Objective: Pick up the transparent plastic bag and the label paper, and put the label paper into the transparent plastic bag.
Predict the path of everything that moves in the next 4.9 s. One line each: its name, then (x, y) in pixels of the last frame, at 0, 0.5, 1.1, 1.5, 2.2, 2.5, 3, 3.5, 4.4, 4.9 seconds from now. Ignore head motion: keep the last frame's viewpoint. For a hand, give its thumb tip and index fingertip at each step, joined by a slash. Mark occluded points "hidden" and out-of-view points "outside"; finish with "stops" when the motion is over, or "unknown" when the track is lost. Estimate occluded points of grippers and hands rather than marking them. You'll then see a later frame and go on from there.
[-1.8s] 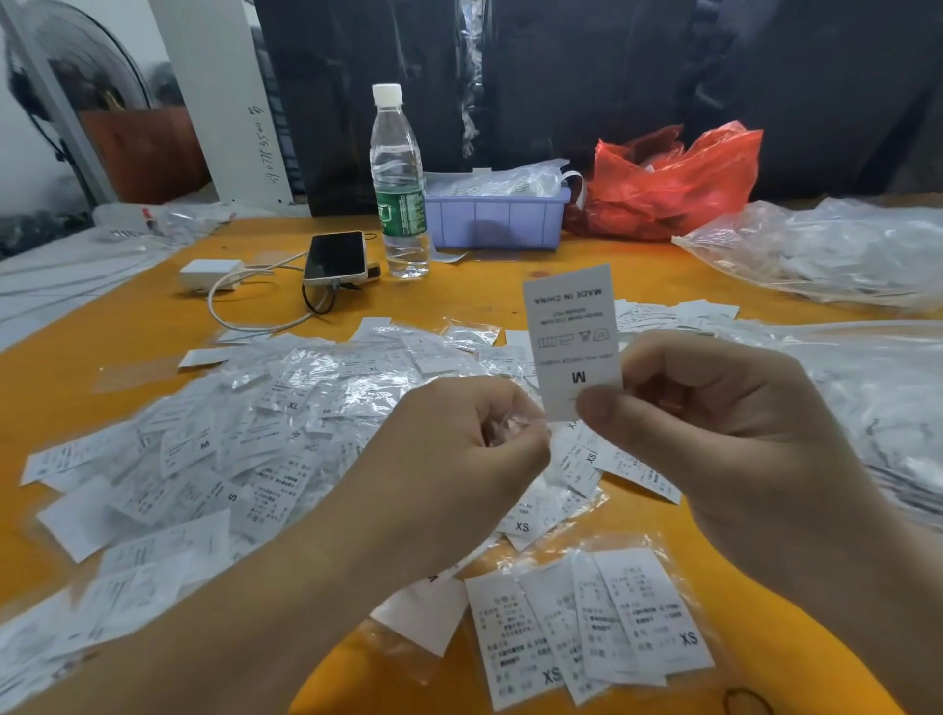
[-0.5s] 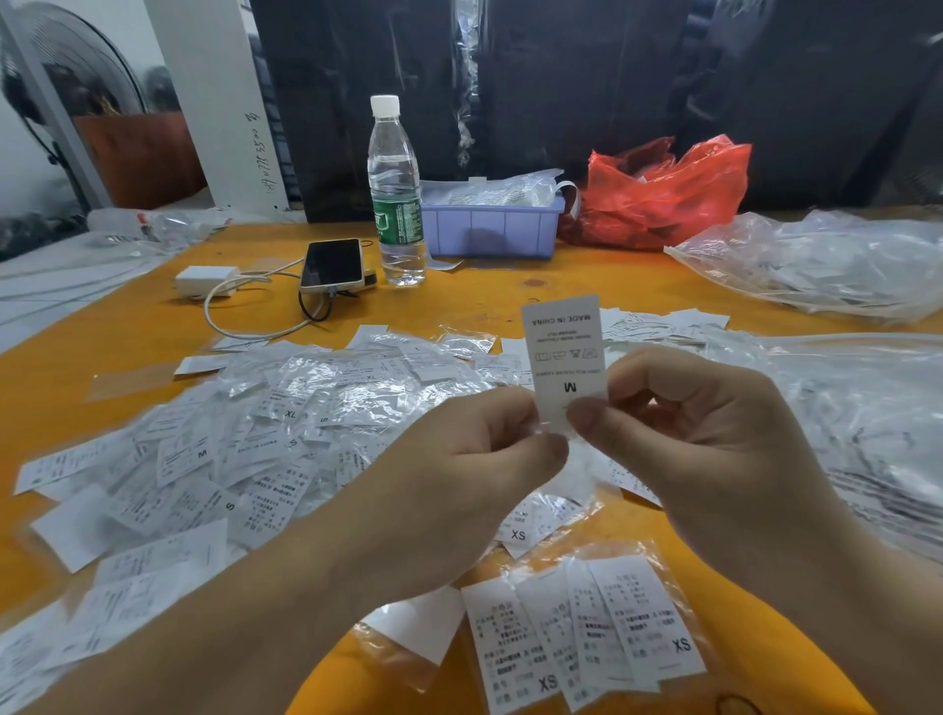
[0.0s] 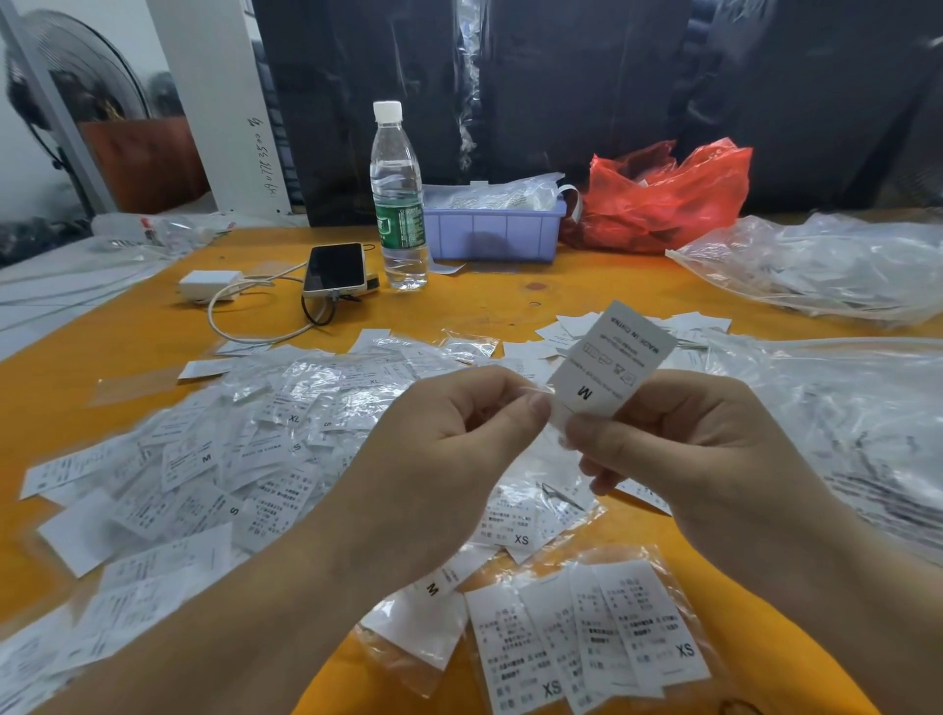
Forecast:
white size M label: (610, 364) (611, 362) (611, 373) (612, 369) (617, 372) (612, 387) (613, 399) (599, 415) (564, 363) (542, 384)
small transparent plastic bag: (541, 435) (549, 451) (551, 463) (556, 467) (561, 463) (553, 472) (549, 472) (537, 483) (539, 462) (537, 484)
left hand: (552, 395)/(578, 416) (584, 429)/(598, 434) (581, 437)/(591, 409) (570, 447)/(583, 421) (559, 421)/(573, 435) (570, 435)/(570, 444) (544, 425)/(567, 452) (560, 433)/(576, 447) (558, 409)/(563, 414) (545, 395)/(571, 393)
right hand: (572, 437)/(550, 413) (574, 430)/(564, 422) (592, 447)/(556, 433) (586, 438)/(559, 411) (593, 448)/(560, 421) (586, 454)/(552, 439) (608, 405)/(585, 408) (582, 429)/(562, 426) (567, 448)/(559, 462) (584, 460)/(563, 476)

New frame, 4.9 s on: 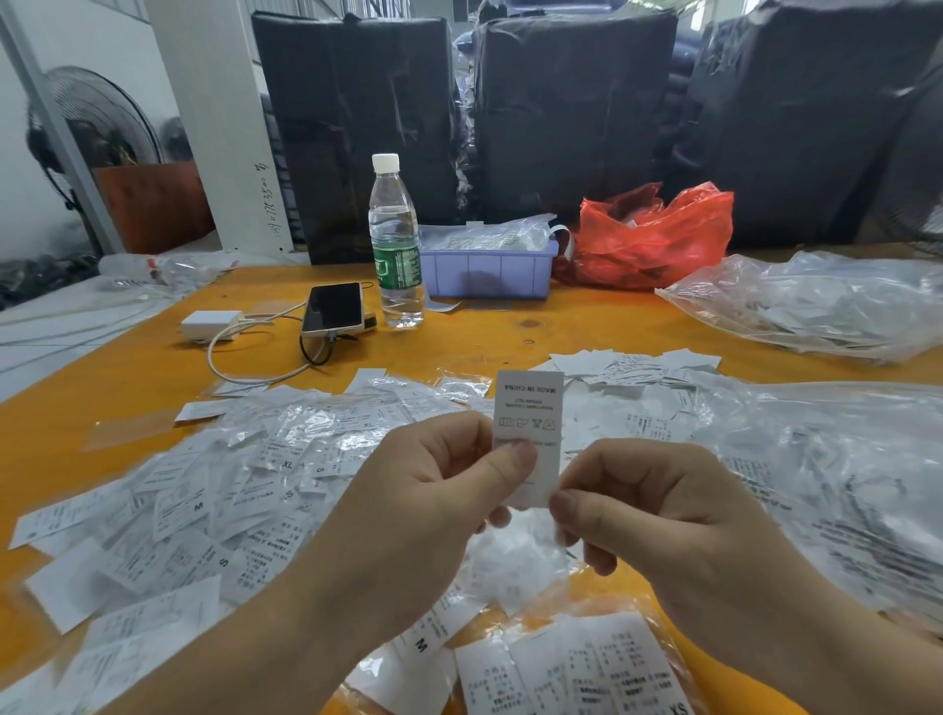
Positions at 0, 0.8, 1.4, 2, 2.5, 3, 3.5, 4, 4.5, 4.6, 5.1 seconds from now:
white size M label: (528, 436) (513, 453) (508, 464) (516, 477) (525, 478) (528, 479) (524, 486) (536, 497) (552, 512) stops
small transparent plastic bag: (523, 538) (531, 531) (528, 529) (528, 521) (537, 516) (537, 501) (534, 503) (542, 508) stops
left hand: (529, 448)/(556, 445) (521, 457)/(549, 445) (526, 489)/(550, 452) (514, 447)/(530, 454) (527, 471)/(524, 468) (537, 483)/(521, 479) (521, 455)/(525, 450) (549, 451)/(531, 468) (561, 498)/(549, 492) (573, 492)/(550, 494) (527, 471)/(534, 504)
right hand: (568, 515)/(550, 527) (567, 508)/(554, 515) (536, 492)/(550, 511) (542, 491)/(548, 511) (564, 483)/(551, 497) (535, 483)/(534, 486) (543, 518)/(532, 454) (544, 505)/(539, 451) (548, 498)/(540, 448) stops

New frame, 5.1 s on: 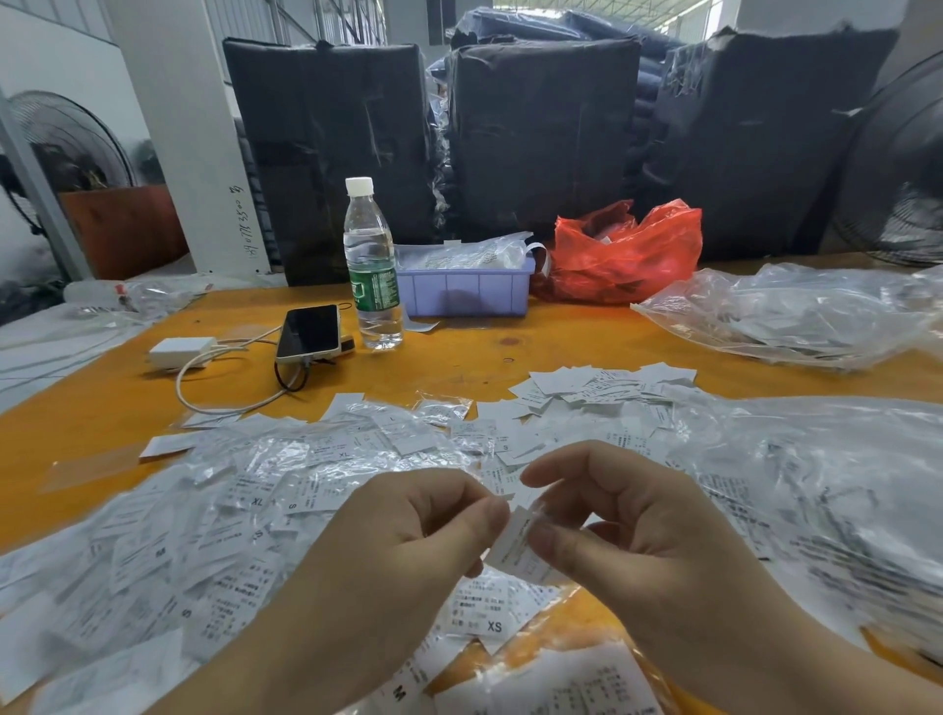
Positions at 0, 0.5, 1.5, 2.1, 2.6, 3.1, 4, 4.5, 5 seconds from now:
white size S label: hidden hidden (549, 561) (525, 510) (710, 532) (893, 589) (695, 539) (803, 539) (565, 488)
small transparent plastic bag: hidden hidden hidden hidden hidden hidden hidden outside (616, 440)
left hand: (501, 505)/(511, 536) (511, 522)/(504, 520) (489, 530)/(494, 506) (544, 508)/(542, 506) (699, 517)/(746, 536) (908, 553)/outside (689, 516)/(708, 561) (801, 516)/(858, 534) (544, 463)/(595, 475)
right hand: (521, 527)/(513, 481) (538, 504)/(530, 491) (587, 486)/(563, 463) (556, 502)/(538, 472) (903, 508)/(845, 486) outside/(921, 582) (820, 516)/(819, 522) (925, 507)/(912, 475) (617, 454)/(605, 376)

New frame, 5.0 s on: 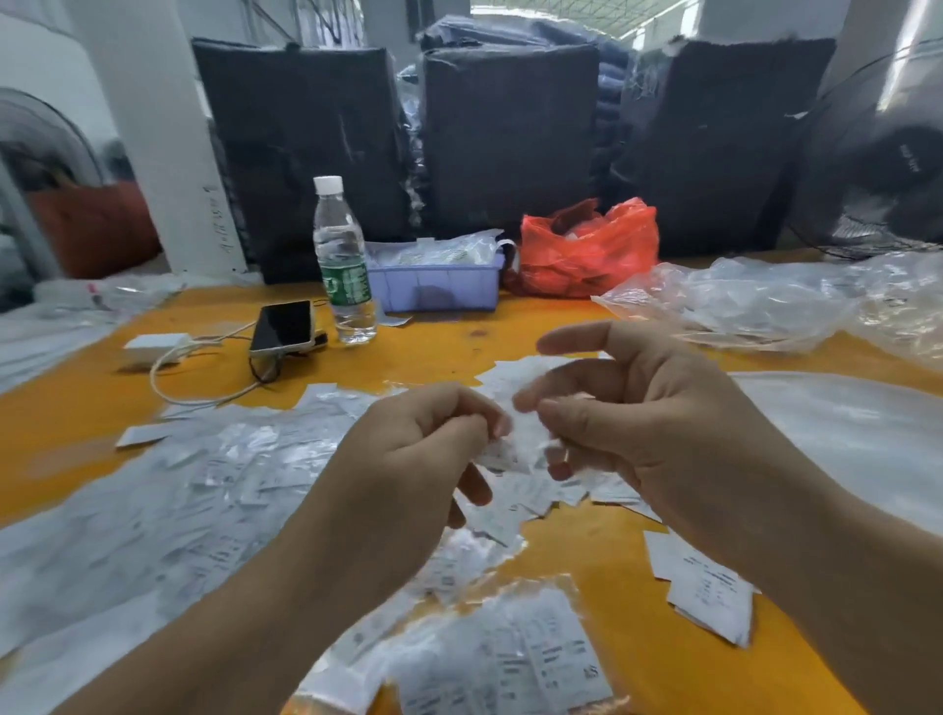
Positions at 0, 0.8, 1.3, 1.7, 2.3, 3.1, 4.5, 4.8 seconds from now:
white size S label: (501, 453) (475, 491) (498, 445) (494, 446) (504, 411) (499, 448) stops
small transparent plastic bag: (538, 405) (480, 502) (424, 452) (419, 470) (432, 493) stops
left hand: (478, 428)/(523, 437) (480, 484)/(473, 482) (420, 456)/(415, 462) (429, 440)/(429, 452) (453, 465)/(456, 484) (472, 474)/(455, 497) (459, 473)/(462, 495) (485, 482)/(455, 506)
right hand: (535, 415)/(532, 351) (467, 488)/(449, 459) (475, 469)/(474, 438) (492, 446)/(482, 445) (509, 428)/(507, 423) (459, 500)/(466, 463) (483, 483)/(455, 481) (465, 486)/(455, 491)

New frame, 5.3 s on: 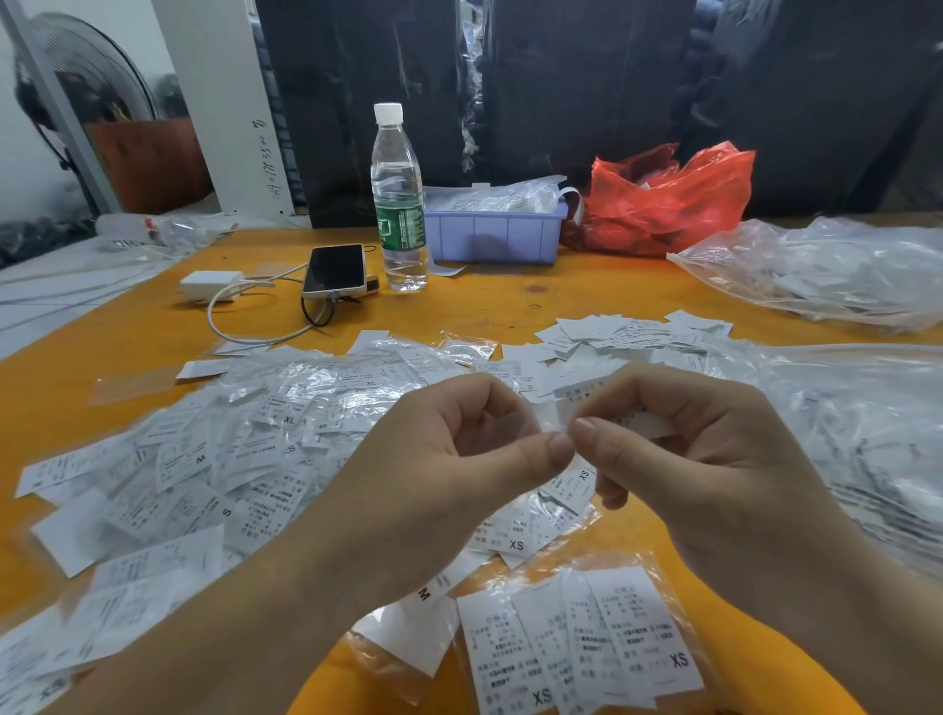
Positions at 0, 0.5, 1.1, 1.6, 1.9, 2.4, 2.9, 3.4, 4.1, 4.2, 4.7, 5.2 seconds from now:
white size S label: (601, 410) (607, 449) (602, 474) (588, 404) (616, 395) (615, 427) (616, 400) (599, 426) (618, 408) (605, 420) (611, 419) (641, 386)
small transparent plastic bag: (530, 451) (517, 464) (521, 473) (528, 471) (517, 458) (528, 451) (520, 441) (517, 439) (520, 448) (523, 449) (528, 465) (532, 465)
bagged size XS label: (644, 629) (648, 632) (666, 607) (575, 496) (568, 497) stops
left hand: (581, 453)/(546, 458) (552, 446)/(557, 464) (554, 458)/(563, 464) (554, 454)/(561, 471) (541, 437)/(550, 456) (536, 424)/(553, 433) (529, 413)/(544, 420) (534, 400)/(547, 428) (557, 407)/(541, 440) (556, 415)/(552, 444) (550, 452)/(565, 442) (564, 451)/(559, 447)
right hand: (574, 437)/(566, 447) (609, 637)/(551, 463) (626, 616)/(555, 484) (554, 481)/(532, 388) (572, 415)/(561, 396) (557, 450)/(542, 434) (580, 434)/(567, 410) (554, 458)/(559, 369) (577, 440)/(577, 399) (569, 462)/(564, 416) (570, 461)/(566, 414) (589, 435)/(604, 384)

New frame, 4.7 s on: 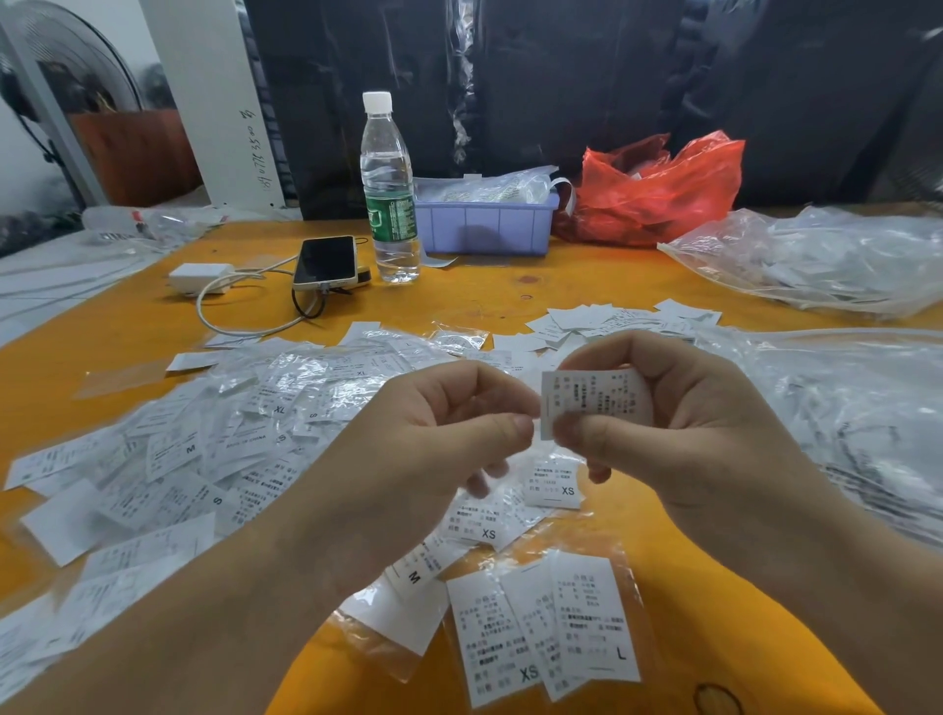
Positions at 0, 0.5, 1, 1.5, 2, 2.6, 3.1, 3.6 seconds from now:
white size S label: (595, 402) (624, 369) (599, 397) (577, 433) (579, 441) (583, 441) (550, 442) (526, 444)
left hand: (536, 436)/(550, 426) (549, 433)/(544, 430) (543, 428)/(541, 430) (539, 426)/(553, 422) (552, 438)/(561, 424) (552, 429)/(562, 417) (541, 425)/(550, 446) (540, 421)/(549, 441)
right hand: (555, 444)/(552, 398) (574, 418)/(588, 368) (548, 459)/(551, 389) (551, 478)/(539, 478) (548, 478)/(529, 486) (544, 491)/(553, 488) (530, 478)/(567, 473) (542, 462)/(559, 478)

